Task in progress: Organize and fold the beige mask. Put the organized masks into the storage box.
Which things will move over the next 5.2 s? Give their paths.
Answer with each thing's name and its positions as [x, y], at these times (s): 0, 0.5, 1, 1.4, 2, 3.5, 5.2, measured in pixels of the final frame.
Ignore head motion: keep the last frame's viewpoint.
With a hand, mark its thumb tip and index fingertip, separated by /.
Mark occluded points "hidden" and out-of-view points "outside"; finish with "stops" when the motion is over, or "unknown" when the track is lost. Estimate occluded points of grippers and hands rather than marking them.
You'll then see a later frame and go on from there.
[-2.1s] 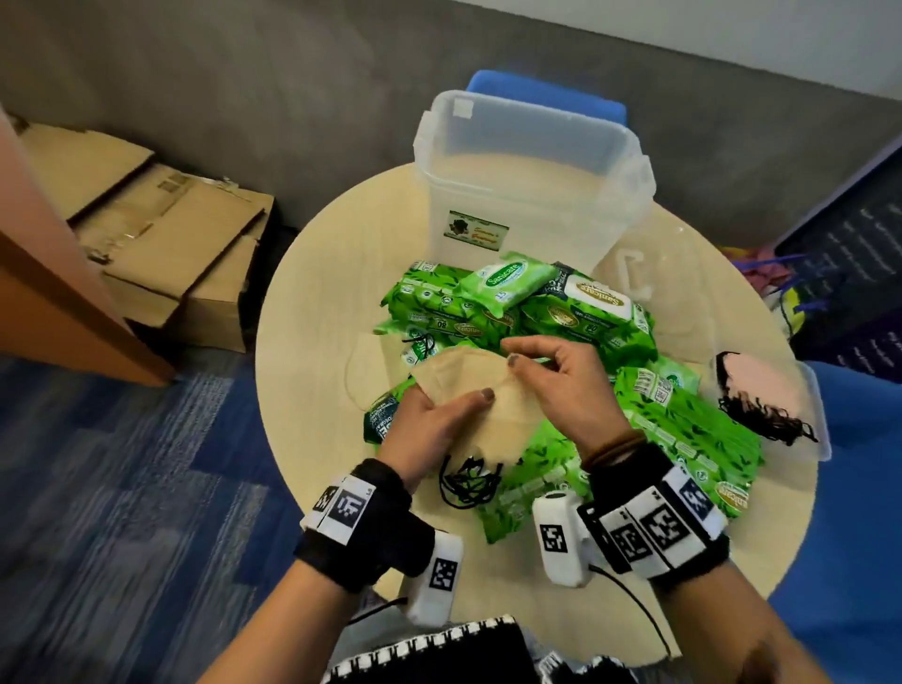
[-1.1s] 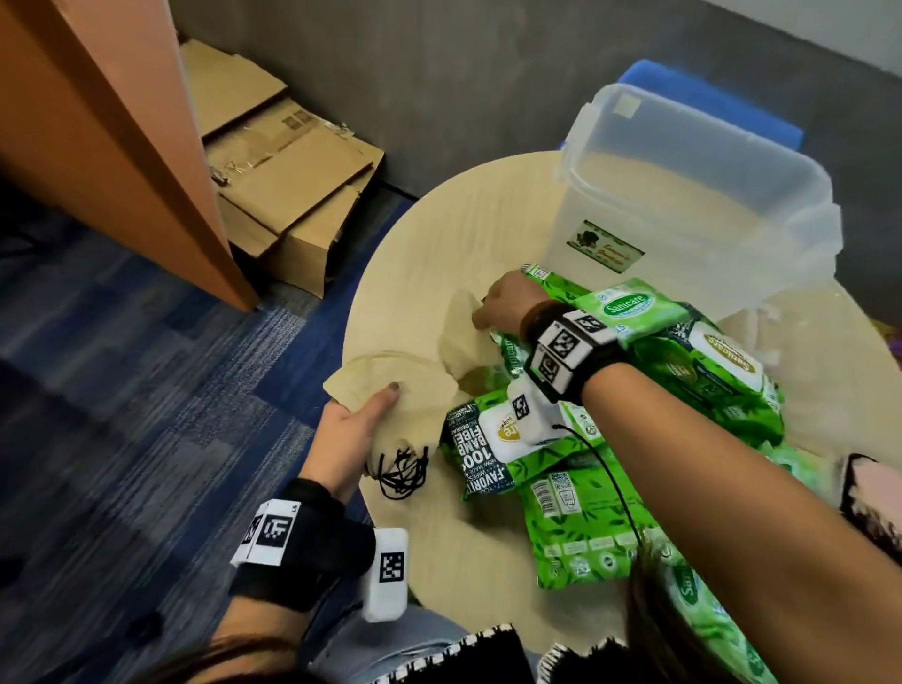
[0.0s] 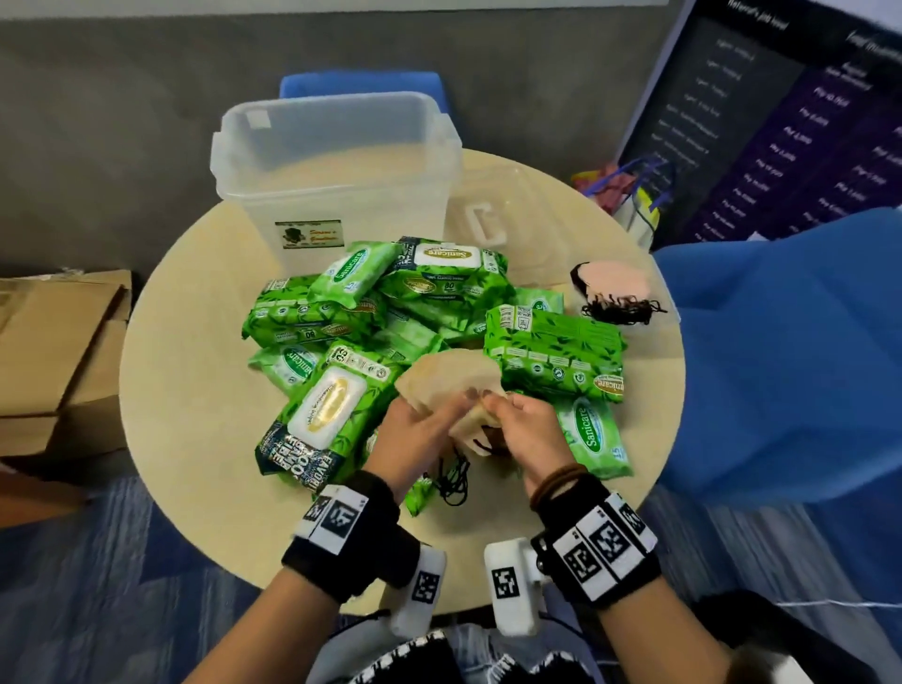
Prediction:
stack of beige masks with black loops: [448, 392] [452, 332] [499, 337] [616, 319] [647, 260] [631, 272] [306, 189]
single beige mask: [454, 388] [456, 328] [502, 334] [618, 316] [647, 249] [625, 263] [302, 180]
small clear tray with pink masks: [620, 290] [620, 290] [620, 290] [620, 290] [620, 290] [628, 294] [327, 206]
left hand: [469, 386]/[475, 383] [449, 313]/[457, 311] [506, 323]/[502, 314] [599, 295]/[598, 271] [629, 264]/[623, 243] [576, 263]/[564, 273] [249, 192]/[210, 146]
right hand: [480, 393]/[474, 414] [497, 312]/[499, 281] [538, 335]/[537, 280] [620, 324]/[613, 281] [659, 268]/[645, 250] [658, 269]/[679, 288] [361, 189]/[366, 195]

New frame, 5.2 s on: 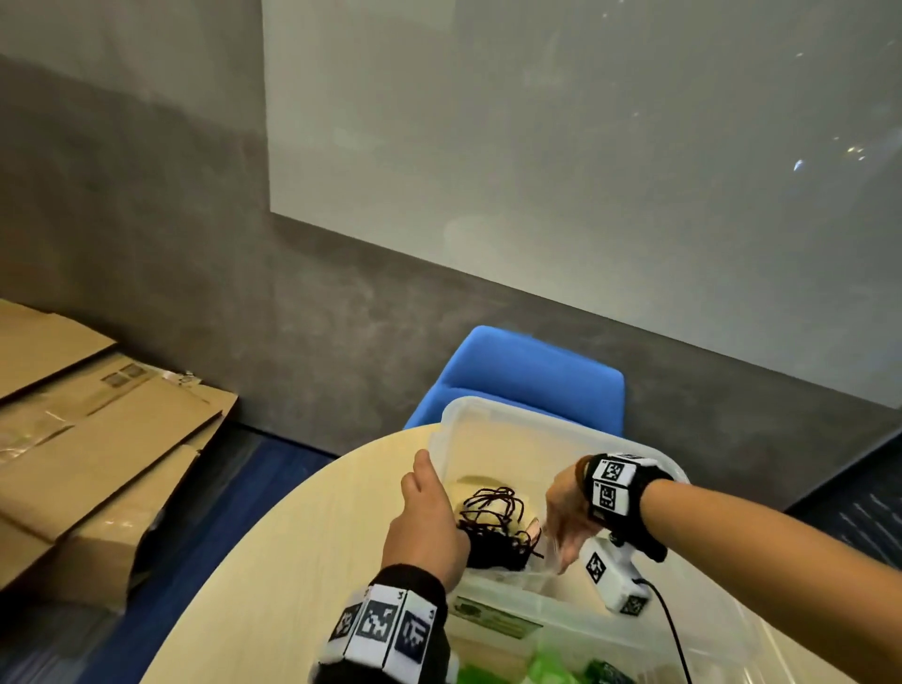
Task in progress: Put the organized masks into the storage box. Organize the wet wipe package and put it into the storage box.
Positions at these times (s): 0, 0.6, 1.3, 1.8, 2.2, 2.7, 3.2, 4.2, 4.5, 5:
single beige mask: [490, 501] [487, 509] [482, 518] stops
large green wet wipe pack: outside outside outside outside outside outside outside [703, 502] [614, 497] [607, 551]
left hand: [441, 528]/[422, 447] [443, 526]/[420, 448] [483, 534]/[428, 478] outside outside outside outside [663, 638]/[577, 503] [565, 640]/[506, 599] [548, 630]/[516, 611]

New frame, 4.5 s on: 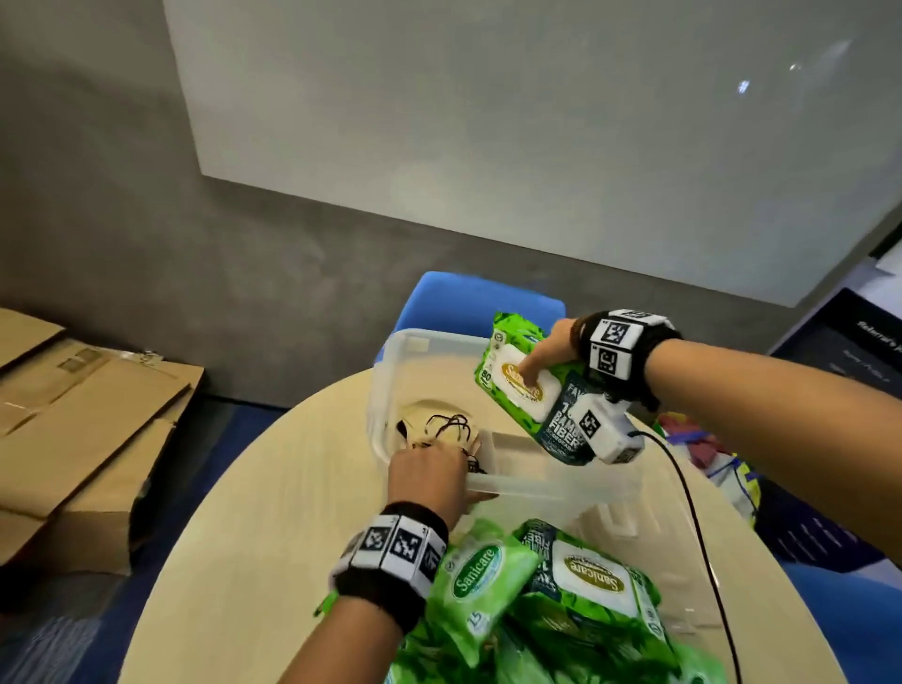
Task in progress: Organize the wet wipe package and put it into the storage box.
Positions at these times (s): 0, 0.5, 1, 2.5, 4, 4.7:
large green wet wipe pack: [536, 392] [537, 438] [535, 453] [558, 447] stops
large green wet wipe pack: hidden hidden hidden outside [513, 419] [503, 444]
left hand: [493, 495]/[449, 476] [480, 490]/[457, 483] [490, 509]/[457, 499] outside [475, 495]/[436, 481] [472, 484]/[440, 485]
right hand: [522, 386]/[543, 374] [518, 434]/[543, 426] [518, 447]/[545, 427] outside [490, 411]/[518, 398] [478, 438]/[509, 424]

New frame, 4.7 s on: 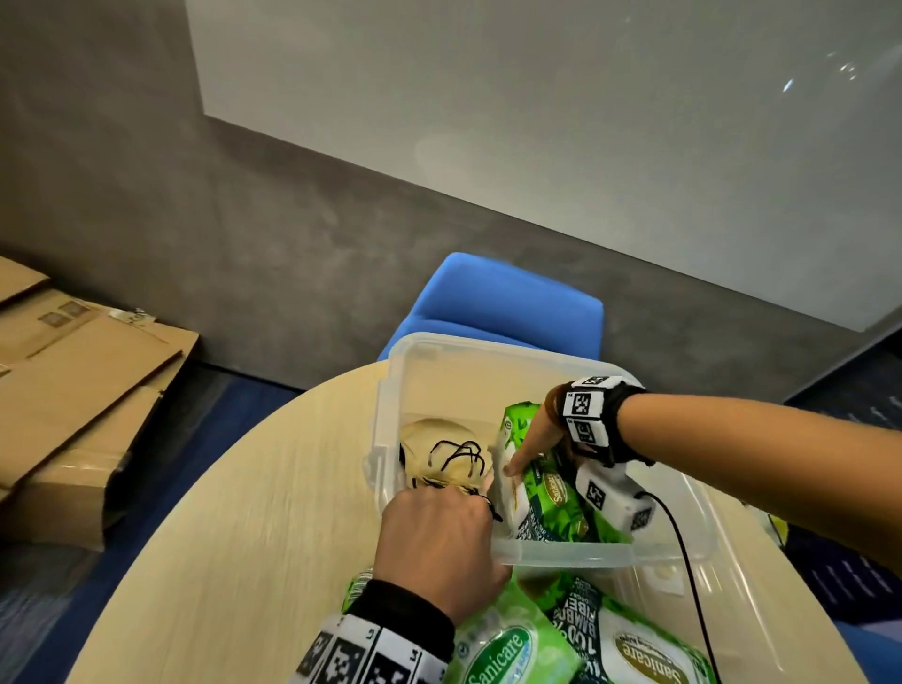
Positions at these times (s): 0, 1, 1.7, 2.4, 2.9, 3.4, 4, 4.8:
large green wet wipe pack: [540, 477] [577, 506] stops
large green wet wipe pack: outside outside outside outside outside [471, 398] [449, 404] [441, 405]
left hand: [513, 546]/[470, 540] [531, 585]/[505, 534] outside outside outside [546, 396]/[484, 381] [488, 416]/[430, 378] [476, 426]/[427, 385]
right hand: [511, 468]/[547, 450] [794, 683]/outside outside outside outside [557, 402]/[544, 394] [502, 445]/[509, 444] [479, 424]/[486, 424]

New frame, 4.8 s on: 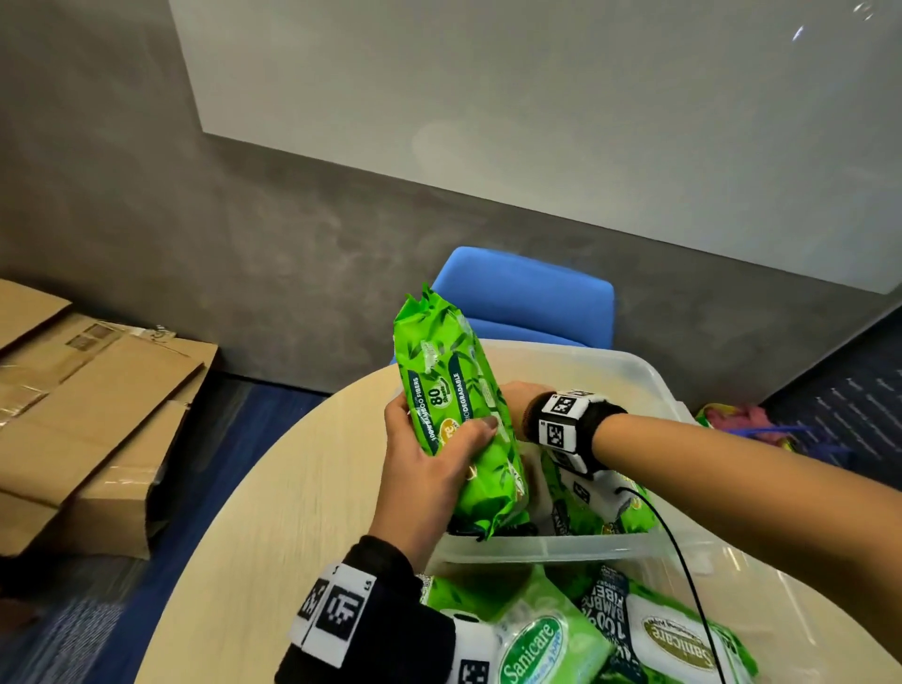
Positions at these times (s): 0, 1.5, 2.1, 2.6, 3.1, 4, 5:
large green wet wipe pack: [459, 412] [528, 458] [524, 476] [521, 489] [546, 576] stops
large green wet wipe pack: [662, 635] [662, 635] [662, 635] [662, 635] [662, 635] [662, 635] outside
left hand: [495, 432]/[444, 392] [539, 451]/[510, 456] unknown
right hand: [497, 420]/[504, 419] [649, 358]/[633, 365] [642, 364]/[631, 363] [647, 377]/[634, 372] [648, 381]/[624, 357] [663, 452]/[662, 409] outside

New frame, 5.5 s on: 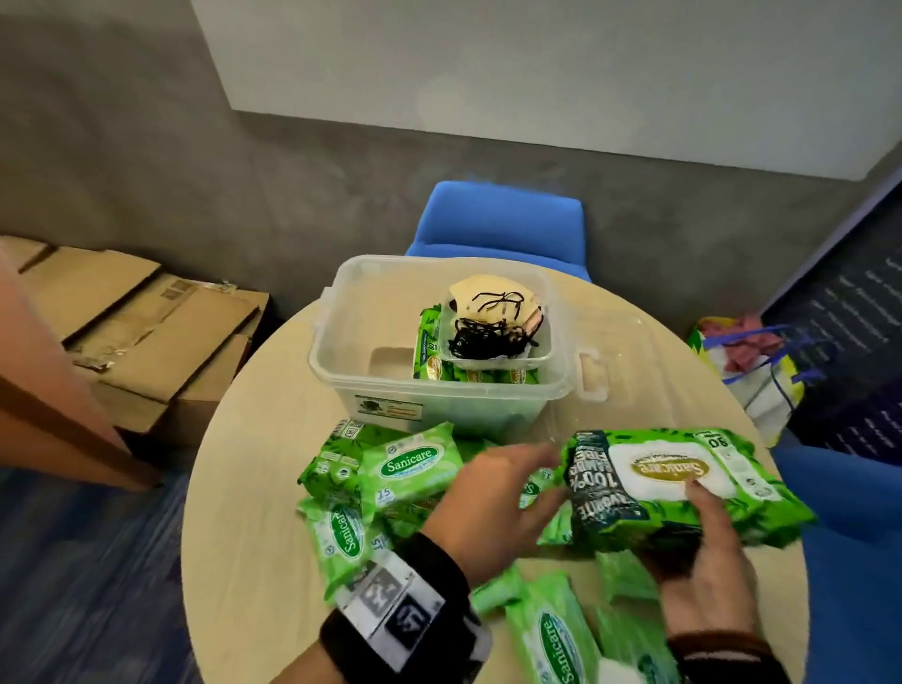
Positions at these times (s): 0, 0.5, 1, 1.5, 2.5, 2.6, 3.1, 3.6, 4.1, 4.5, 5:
large green wet wipe pack: [676, 487] [451, 273] [406, 335] [422, 358] [398, 333] [398, 333] [398, 333] [398, 333] [398, 333] [398, 333] hidden
large green wet wipe pack: [342, 463] [342, 463] [342, 463] [342, 463] [342, 463] [342, 463] [378, 450] [387, 435] [404, 454] [492, 429] [487, 250]
small light green wipe pack: [410, 468] [410, 468] [410, 468] [410, 468] [410, 468] [425, 460] [510, 558] [514, 568] stops
left hand: [568, 481]/[564, 455] [335, 341]/[320, 301] [334, 339]/[315, 293] [335, 336]/[315, 293] [427, 520]/[405, 446] [408, 532]/[414, 465] [414, 539]/[416, 454] [362, 499]/[378, 432] [321, 409]/[342, 408] [350, 379]/[356, 375] [350, 301]/[345, 309]
right hand: [680, 479]/[672, 470] [400, 242]/[426, 247] [355, 326]/[377, 324] [375, 351]/[416, 332] [524, 548]/[527, 560] [490, 530]/[491, 546] [530, 576]/[552, 556] [546, 568]/[569, 537] [403, 485]/[400, 467] [531, 371]/[472, 383] [397, 220]/[436, 192]

